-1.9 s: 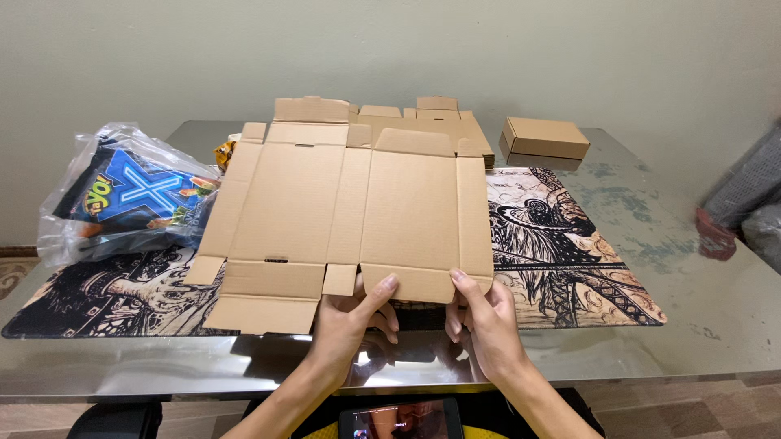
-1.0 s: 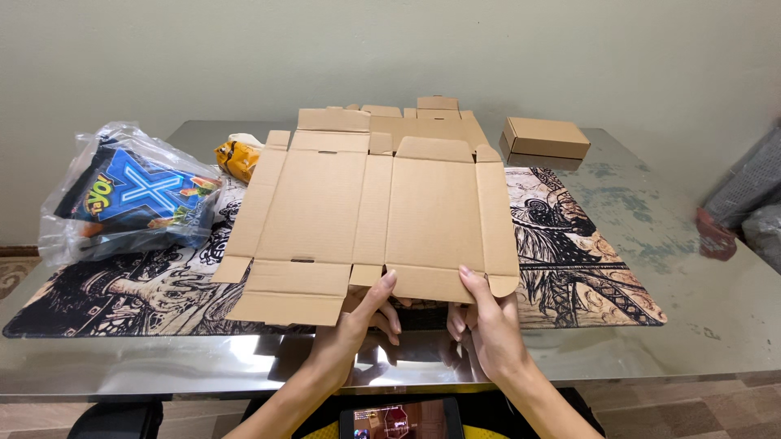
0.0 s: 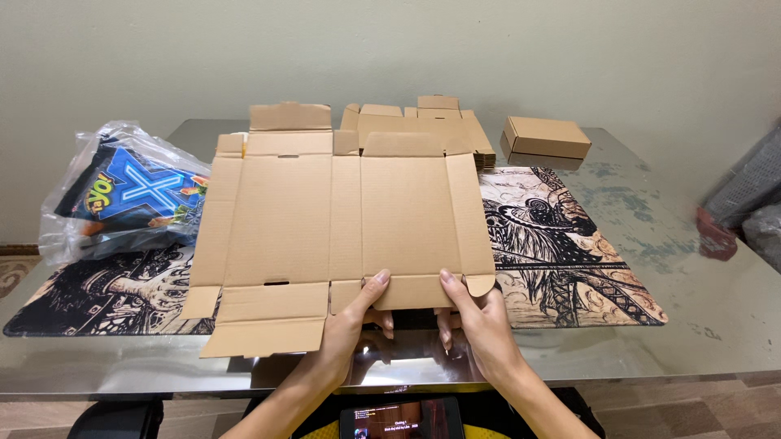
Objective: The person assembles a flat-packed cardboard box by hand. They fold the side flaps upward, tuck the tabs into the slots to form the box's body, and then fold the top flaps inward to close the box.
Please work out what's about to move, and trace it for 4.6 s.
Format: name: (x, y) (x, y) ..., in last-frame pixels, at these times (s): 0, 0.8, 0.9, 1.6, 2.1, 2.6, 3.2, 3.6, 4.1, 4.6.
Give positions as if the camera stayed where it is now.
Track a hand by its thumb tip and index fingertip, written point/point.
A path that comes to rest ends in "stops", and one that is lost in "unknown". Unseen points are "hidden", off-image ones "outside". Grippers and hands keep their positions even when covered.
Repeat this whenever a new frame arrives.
brown cardboard mailer box blank: (347, 215) (416, 210) (427, 211) (448, 210) (452, 210) stops
left hand: (388, 280)/(396, 308) (372, 308)/(393, 326) (330, 270)/(362, 283) (366, 268)/(375, 271) (379, 280)/(381, 277) (384, 284)/(385, 282) (384, 284)/(384, 281) (386, 286)/(385, 281) (393, 292)/(393, 290) (402, 299)/(398, 300)
right hand: (442, 280)/(440, 309) (518, 261)/(510, 277) (534, 252)/(526, 266) (534, 251)/(530, 274) (537, 252)/(537, 274) (526, 251)/(535, 276) (515, 255)/(523, 276) (515, 254)/(527, 276) (512, 260)/(521, 276) (504, 261)/(509, 269)

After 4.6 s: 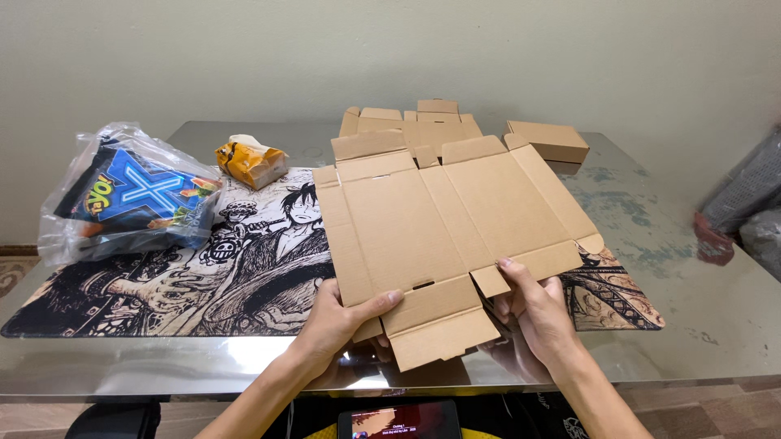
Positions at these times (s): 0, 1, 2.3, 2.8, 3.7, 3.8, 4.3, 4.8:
brown cardboard mailer box blank: (454, 217) (455, 219) (459, 218) (459, 218) (434, 181) (425, 189) (421, 175) (411, 190)
left hand: (401, 302)/(397, 303) (405, 304)/(401, 305) (404, 304)/(399, 304) (409, 308)/(397, 308) (405, 301)/(394, 296) (413, 306)/(401, 305) (408, 300)/(394, 299) (417, 317)/(410, 320)
right hand: (503, 264)/(508, 273) (498, 268)/(506, 281) (466, 282)/(464, 275) (466, 285)/(464, 280) (459, 285)/(460, 298) (465, 278)/(462, 285) (445, 287)/(441, 291) (432, 294)/(433, 309)

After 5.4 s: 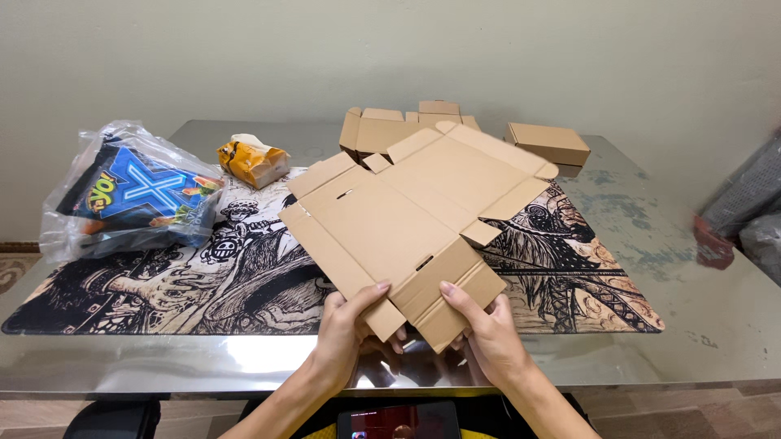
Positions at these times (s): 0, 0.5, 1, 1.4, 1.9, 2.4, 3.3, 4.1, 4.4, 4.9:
brown cardboard mailer box blank: (427, 199) (391, 179) (385, 189) (371, 175) (372, 198) (404, 188) (424, 186) (417, 197) (426, 191) (424, 195)
left hand: (388, 290)/(400, 311) (405, 300)/(392, 298) (382, 285)/(373, 300) (401, 294)/(402, 320) (381, 285)/(396, 306) (368, 277)/(397, 319) (373, 276)/(384, 307) (364, 273)/(376, 296) (383, 280)/(390, 309) (397, 291)/(402, 314)
right hand: (447, 292)/(450, 286) (437, 293)/(442, 318) (440, 290)/(450, 319) (436, 293)/(434, 315) (442, 288)/(445, 311) (462, 283)/(468, 293) (486, 272)/(490, 282) (482, 273)/(489, 298) (468, 277)/(475, 300) (472, 278)/(481, 293)

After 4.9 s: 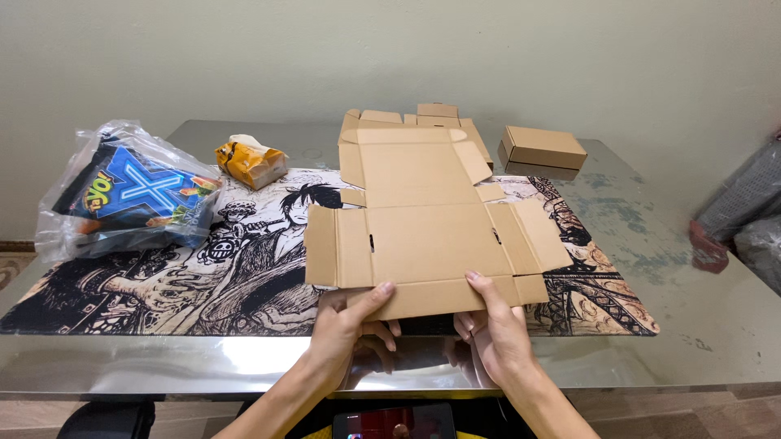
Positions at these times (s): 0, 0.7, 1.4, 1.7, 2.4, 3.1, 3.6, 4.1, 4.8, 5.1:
brown cardboard mailer box blank: (422, 196) (415, 195) (422, 194) (427, 188) (384, 218) (356, 217) (340, 221) (347, 216) (359, 222) (375, 233)
left hand: (394, 292)/(399, 315) (380, 280)/(398, 295) (355, 272)/(412, 303) (369, 278)/(378, 277) (300, 251)/(347, 266) (353, 266)/(350, 286) (346, 264)/(345, 269) (358, 269)/(362, 279) (362, 269)/(368, 289) (366, 278)/(368, 279)
right hand: (469, 280)/(478, 295) (452, 284)/(461, 304) (446, 290)/(449, 309) (459, 280)/(474, 293) (454, 289)/(465, 291) (490, 269)/(494, 250) (449, 309)/(448, 270) (467, 282)/(458, 272) (503, 262)/(482, 258) (511, 261)/(514, 242)

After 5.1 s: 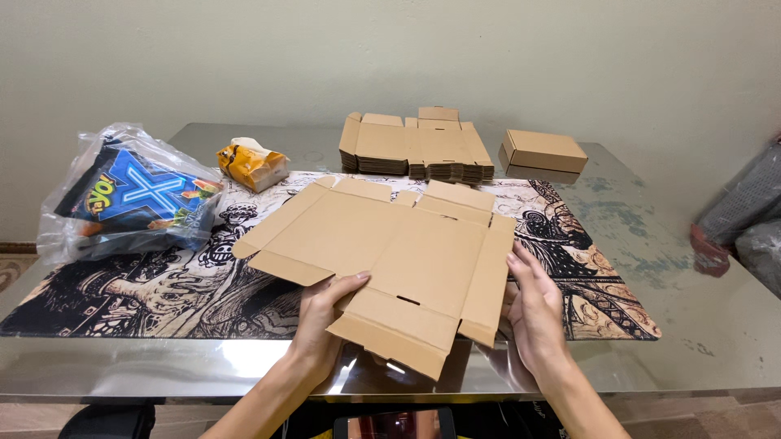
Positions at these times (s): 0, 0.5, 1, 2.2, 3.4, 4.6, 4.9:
brown cardboard mailer box blank: (376, 237) (383, 237) (386, 229) (386, 218) (381, 212) (386, 227) (387, 223)
left hand: (367, 282)/(369, 284) (369, 287)/(374, 286) (342, 271)/(345, 276) (395, 296)/(403, 305) (358, 298)/(357, 272) (373, 277)/(359, 273) (371, 275)/(359, 270)
right hand: (512, 265)/(514, 247) (511, 276)/(527, 241) (506, 275)/(515, 250) (506, 276)/(521, 248) (447, 315)/(453, 332) (548, 263)/(492, 254) (538, 265)/(480, 266)

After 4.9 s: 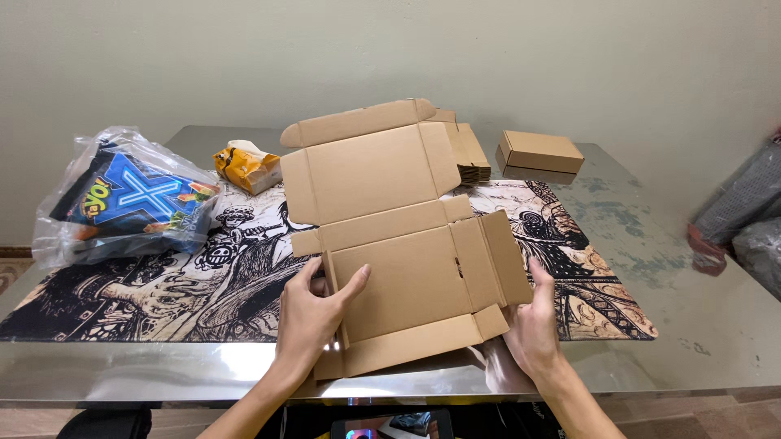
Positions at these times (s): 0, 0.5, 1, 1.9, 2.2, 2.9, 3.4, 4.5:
brown cardboard mailer box blank: (383, 224) (384, 229) (389, 229) (398, 231) stops
right hand: (534, 265)/(477, 266) (509, 274)/(468, 277) (478, 280)/(469, 262) (475, 285)/(458, 278) (473, 286)/(455, 276) (463, 290)/(461, 258) (464, 291)/(462, 261) (462, 301)/(465, 266)

